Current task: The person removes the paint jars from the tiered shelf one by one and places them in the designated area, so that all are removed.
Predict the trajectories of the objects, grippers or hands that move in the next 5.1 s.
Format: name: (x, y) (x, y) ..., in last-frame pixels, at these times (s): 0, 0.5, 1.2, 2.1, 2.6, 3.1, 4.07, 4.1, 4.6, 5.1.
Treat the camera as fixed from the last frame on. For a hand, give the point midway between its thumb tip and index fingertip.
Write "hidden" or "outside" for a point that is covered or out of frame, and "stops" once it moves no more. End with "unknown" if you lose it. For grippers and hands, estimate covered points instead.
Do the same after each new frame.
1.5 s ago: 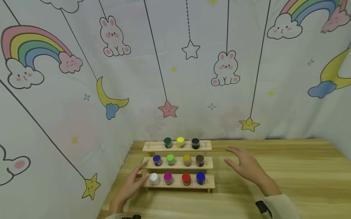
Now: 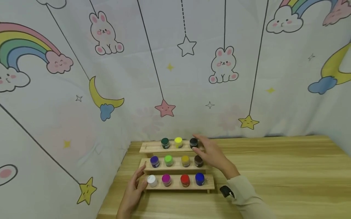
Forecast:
black paint jar: (194, 143) (194, 144) (201, 142) (216, 143) (221, 149) (222, 153) (224, 158) stops
right hand: (189, 141) (188, 142) (196, 140) (211, 142) (216, 147) (216, 151) (219, 155) (219, 155) (219, 156) (219, 153)

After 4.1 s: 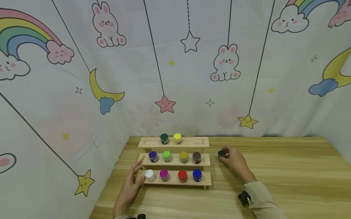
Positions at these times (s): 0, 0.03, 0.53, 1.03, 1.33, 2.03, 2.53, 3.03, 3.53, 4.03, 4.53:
bright yellow paint jar: (178, 139) (178, 139) (178, 139) (178, 139) (178, 139) (178, 139) (178, 139) (178, 139) (178, 138) (181, 138) (188, 136)
right hand: (217, 153) (217, 153) (217, 154) (217, 151) (215, 147) (204, 138) (193, 136) (178, 136) (174, 136) (177, 137) (184, 136)

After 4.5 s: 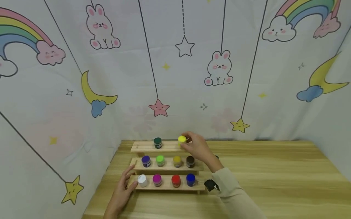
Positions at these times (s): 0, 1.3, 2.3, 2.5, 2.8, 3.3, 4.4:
bright yellow paint jar: (182, 141) (209, 143) (222, 150) (224, 152) (226, 156) (227, 160) (226, 162)
right hand: (178, 140) (204, 142) (217, 149) (220, 152) (222, 155) (223, 159) (215, 147)

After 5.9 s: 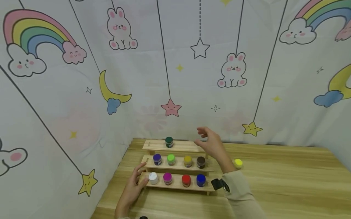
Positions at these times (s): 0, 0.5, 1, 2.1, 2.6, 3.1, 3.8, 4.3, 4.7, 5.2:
dark green paint jar: (169, 142) (169, 142) (169, 142) (173, 140) (183, 137) (193, 136) (209, 139) (219, 141) (227, 144) (238, 150)
right hand: (192, 134) (180, 136) (172, 139) (168, 138) (178, 135) (187, 135) (203, 137) (214, 138) (220, 141) (231, 147)

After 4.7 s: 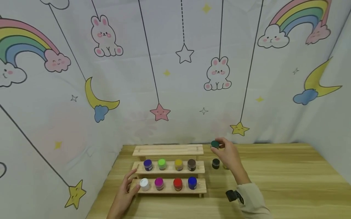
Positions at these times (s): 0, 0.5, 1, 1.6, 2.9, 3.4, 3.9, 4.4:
dark green paint jar: (216, 145) (227, 150) (234, 154) (239, 160) (240, 163) stops
right hand: (210, 143) (221, 148) (228, 152) (233, 158) (236, 156) (228, 153) (219, 151) (210, 152)

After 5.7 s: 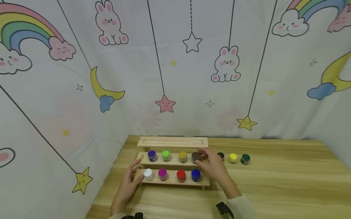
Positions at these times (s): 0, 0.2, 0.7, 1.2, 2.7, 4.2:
brown paint jar: (196, 158) (196, 157) (198, 158) (208, 157) (222, 166) (221, 168)
right hand: (193, 155) (192, 155) (194, 156) (203, 155) (217, 165) (220, 152)

